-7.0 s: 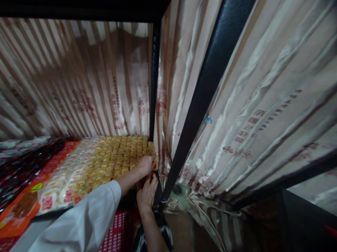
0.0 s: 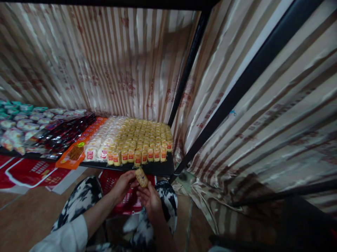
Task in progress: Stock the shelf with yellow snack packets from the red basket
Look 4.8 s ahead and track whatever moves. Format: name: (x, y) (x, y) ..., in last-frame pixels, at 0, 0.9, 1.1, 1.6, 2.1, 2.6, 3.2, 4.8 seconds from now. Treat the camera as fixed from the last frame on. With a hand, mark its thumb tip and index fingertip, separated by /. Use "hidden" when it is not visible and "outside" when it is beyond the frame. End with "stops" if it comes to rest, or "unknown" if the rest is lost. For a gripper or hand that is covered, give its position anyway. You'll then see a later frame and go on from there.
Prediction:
yellow snack packet: (141, 177) (145, 174) (149, 174) (163, 160) (168, 143) (172, 145) stops
left hand: (137, 174)/(138, 174) (140, 166)/(143, 167) (146, 167)/(146, 166) (167, 163)/(166, 157) (167, 141)/(168, 137) (173, 144)/(175, 141) (171, 145)/(172, 143) unknown
right hand: (149, 181)/(144, 182) (155, 185)/(152, 178) (156, 181)/(155, 176) (163, 169)/(168, 161) (162, 163)/(166, 155) (158, 161)/(163, 154) (154, 163)/(161, 156) unknown

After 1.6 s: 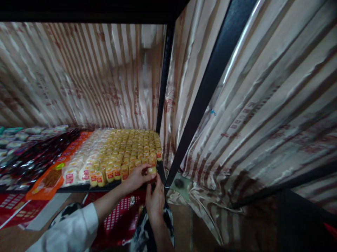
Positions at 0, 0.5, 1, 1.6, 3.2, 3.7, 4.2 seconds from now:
yellow snack packet: (151, 172) (156, 152) (160, 154) stops
left hand: (154, 175)/(153, 168) (154, 150)/(154, 146) (161, 153)/(163, 148) (159, 154)/(160, 151) unknown
right hand: (151, 183)/(156, 173) (150, 175)/(155, 165) (146, 173)/(152, 165) (144, 176)/(150, 167) unknown

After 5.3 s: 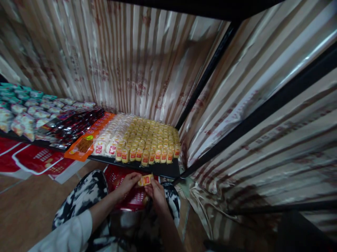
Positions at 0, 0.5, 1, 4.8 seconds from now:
yellow snack packet: (146, 180) (149, 176) (170, 157) (178, 155)
left hand: (142, 176)/(142, 178) (148, 175)/(147, 173) (170, 157)/(172, 151) (135, 183)/(138, 182)
right hand: (148, 175)/(147, 181) (154, 177)/(153, 179) (168, 176)/(170, 168) unknown

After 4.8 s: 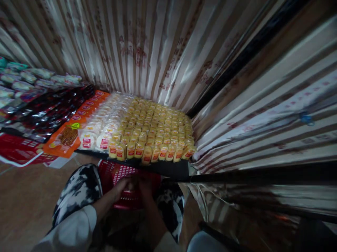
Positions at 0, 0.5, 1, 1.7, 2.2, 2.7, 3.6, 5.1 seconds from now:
yellow snack packet: (131, 185) (136, 185) (144, 189) (146, 186) (151, 185) (166, 181) (172, 162) (189, 156)
left hand: (134, 181)/(137, 179) (137, 189)/(140, 183) (145, 209)/(147, 191) (144, 190)/(143, 195) (150, 190)/(149, 195) (173, 188)/(167, 191) (179, 166)/(178, 159) (195, 163)/(195, 160)

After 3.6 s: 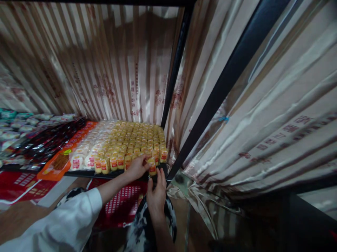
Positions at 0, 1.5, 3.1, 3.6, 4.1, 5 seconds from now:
yellow snack packet: (151, 166) (164, 158) stops
left hand: (151, 165)/(151, 159) (163, 160)/(164, 158) unknown

